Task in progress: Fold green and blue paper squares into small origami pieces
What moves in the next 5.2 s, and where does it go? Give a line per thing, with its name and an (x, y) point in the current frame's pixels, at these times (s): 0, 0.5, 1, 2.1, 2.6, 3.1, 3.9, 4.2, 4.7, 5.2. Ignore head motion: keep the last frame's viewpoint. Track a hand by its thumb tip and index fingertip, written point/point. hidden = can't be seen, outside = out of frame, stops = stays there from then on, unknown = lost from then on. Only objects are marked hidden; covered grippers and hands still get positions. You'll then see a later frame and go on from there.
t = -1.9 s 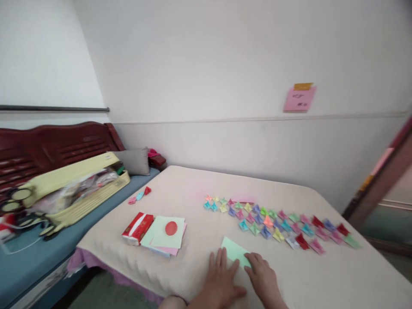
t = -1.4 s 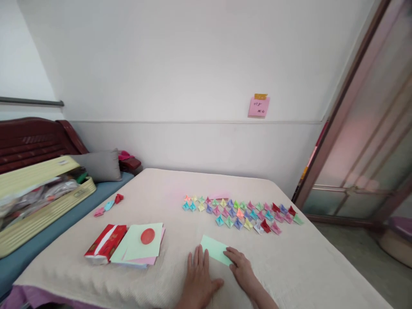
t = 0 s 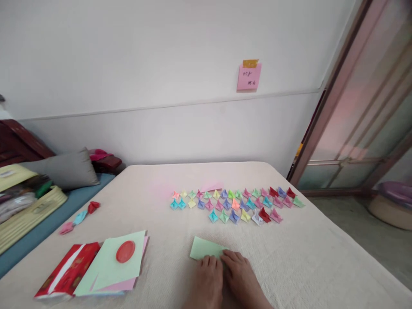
light green folded origami paper: (207, 249) (208, 248) (209, 248) (210, 259) (210, 257) (210, 255) (212, 258) stops
left hand: (217, 275)/(221, 265) (213, 267)/(217, 263) (215, 267)/(217, 263) (213, 270)/(215, 279) (212, 263)/(213, 270) (212, 261)/(213, 267) (211, 261)/(212, 260) stops
right hand: (231, 268)/(219, 260) (224, 266)/(217, 265) (227, 270)/(222, 273) (235, 269)/(231, 262) (233, 261)/(229, 260) (232, 261)/(229, 263) (227, 294)/(218, 273) (227, 293)/(218, 271) stops

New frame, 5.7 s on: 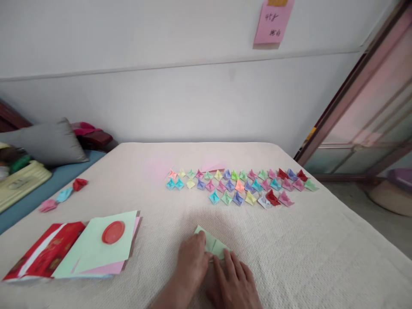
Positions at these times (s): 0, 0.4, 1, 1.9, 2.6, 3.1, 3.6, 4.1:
light green folded origami paper: (211, 243) (212, 246) (210, 243) (210, 241) (229, 254) (217, 246) stops
left hand: (204, 252)/(206, 245) (197, 254)/(205, 247) (199, 248)/(197, 231) (206, 240)/(204, 234) (217, 252)/(219, 247) (206, 267)/(223, 266) (205, 249)/(212, 250) (200, 243)/(211, 247)
right hand: (210, 282)/(214, 257) (208, 297)/(206, 259) (205, 300)/(206, 260) (228, 266)/(220, 250) (233, 253)/(229, 238) (225, 269)/(219, 269) (223, 264)/(222, 278) (230, 258)/(228, 266)

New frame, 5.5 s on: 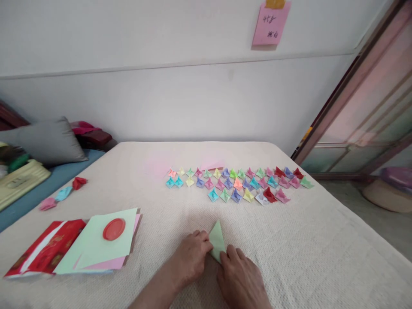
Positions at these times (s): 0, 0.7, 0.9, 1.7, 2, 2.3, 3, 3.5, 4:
light green folded origami paper: (217, 240) (233, 257) (233, 256) (231, 244) (232, 246) (230, 243) (223, 246) stops
left hand: (203, 252)/(213, 257) (220, 255)/(220, 261) (222, 253)/(220, 258) (224, 252)/(222, 252) (216, 244)/(218, 256) (215, 237)/(215, 256) (217, 240)/(219, 246) (216, 240)/(217, 243) (219, 241)/(219, 238)
right hand: (226, 264)/(221, 265) (237, 227)/(237, 241) (234, 234)/(229, 239) (229, 240)/(229, 234) (229, 239)/(229, 233) (231, 239)/(229, 234) (227, 245)/(225, 242) (228, 248)/(228, 242) (227, 248)/(229, 250)

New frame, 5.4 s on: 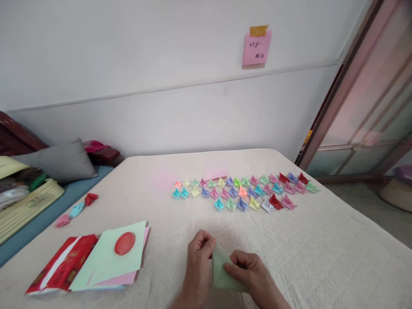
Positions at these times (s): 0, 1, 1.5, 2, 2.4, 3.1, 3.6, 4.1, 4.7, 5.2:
light green folded origami paper: (223, 270) (223, 272) (230, 259) (236, 253) (236, 252) (237, 259) (224, 242) (231, 247) stops
left hand: (215, 238)/(211, 247) (218, 237)/(212, 250) (229, 247)/(221, 258) (227, 256)/(221, 265) (231, 254)/(225, 265) (231, 254)/(228, 257) (223, 244)/(219, 255) (227, 245)/(227, 243) (227, 246)/(224, 241) (225, 246)/(222, 239)
right hand: (225, 263)/(237, 273) (224, 265)/(236, 274) (232, 252)/(242, 265) (238, 248)/(250, 262) (237, 247)/(249, 262) (238, 254)/(244, 259) (239, 255)/(237, 239) (251, 254)/(252, 247) (253, 256)/(246, 249) (253, 257)/(248, 244)

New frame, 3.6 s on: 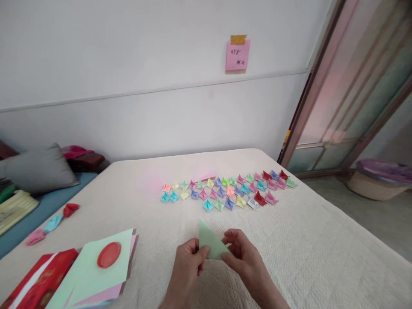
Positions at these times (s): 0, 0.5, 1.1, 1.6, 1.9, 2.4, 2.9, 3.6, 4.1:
light green folded origami paper: (211, 243) (218, 246) (216, 247) (215, 246) (214, 246) (219, 250) (228, 254) (214, 256) (215, 253)
left hand: (210, 244)/(206, 256) (214, 246)/(214, 244) (214, 246)/(211, 241) (212, 246)/(209, 240) (210, 248)/(208, 239) (213, 252)/(218, 247) (215, 262)/(225, 250) (202, 259)/(215, 262) (209, 250)/(205, 256)
right hand: (225, 254)/(224, 238) (235, 252)/(236, 244) (238, 253)/(231, 247) (238, 255)/(232, 242) (238, 254)/(231, 246) (232, 260)/(224, 252) (234, 261)/(223, 255) (230, 268)/(217, 269) (222, 258)/(231, 265)

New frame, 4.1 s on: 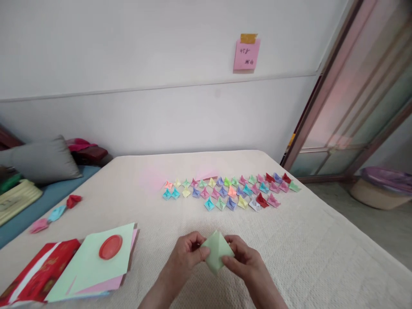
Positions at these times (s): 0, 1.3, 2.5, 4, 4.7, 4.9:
light green folded origami paper: (216, 251) (210, 259) (216, 263) (216, 264) (221, 242) (222, 244)
left hand: (211, 248)/(206, 253) (205, 241)/(201, 248) (213, 252)/(208, 255) (208, 250)/(204, 254) (214, 249)/(209, 249) (221, 256)/(214, 238)
right hand: (223, 256)/(232, 264) (223, 295)/(208, 255) (218, 283)/(209, 264) (219, 261)/(212, 257) (220, 252)/(220, 235) (222, 252)/(222, 235)

